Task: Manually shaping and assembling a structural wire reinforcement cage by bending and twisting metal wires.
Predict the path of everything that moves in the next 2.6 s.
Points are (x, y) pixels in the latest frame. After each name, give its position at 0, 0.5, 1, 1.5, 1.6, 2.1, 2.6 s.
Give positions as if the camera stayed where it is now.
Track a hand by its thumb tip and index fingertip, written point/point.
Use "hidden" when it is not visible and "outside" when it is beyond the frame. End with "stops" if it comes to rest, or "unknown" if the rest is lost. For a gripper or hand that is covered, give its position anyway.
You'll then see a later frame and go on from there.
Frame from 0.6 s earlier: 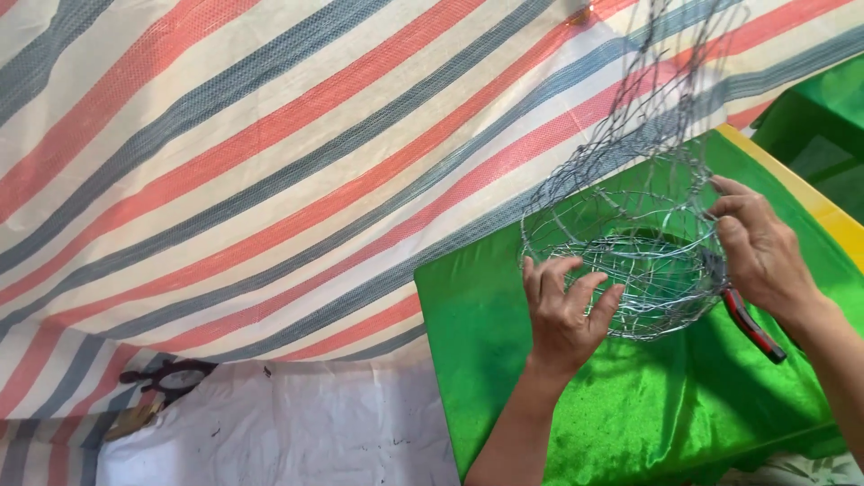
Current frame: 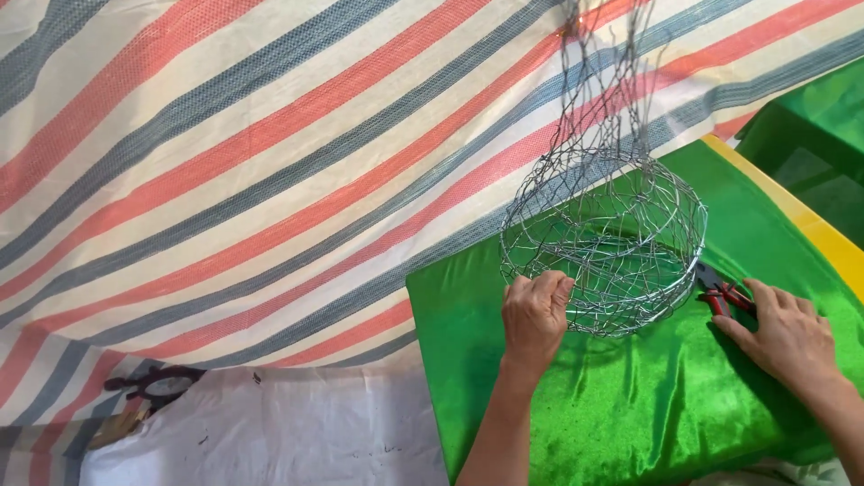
red-handled pliers: (722, 293) (727, 287) (748, 295) (855, 254) (824, 253) (798, 254) (815, 217)
left hand: (569, 284)/(564, 286) (552, 278)/(546, 297) (560, 285)/(560, 286) (563, 287)/(563, 286) (562, 288)/(561, 285) (565, 292)/(565, 288) (557, 296)/(559, 290)
right hand: (712, 320)/(747, 280) (725, 307)/(741, 276) (741, 297)/(733, 287) (822, 263)/(826, 254) (806, 266)/(821, 247) (814, 256)/(819, 258) (819, 210)/(841, 208)

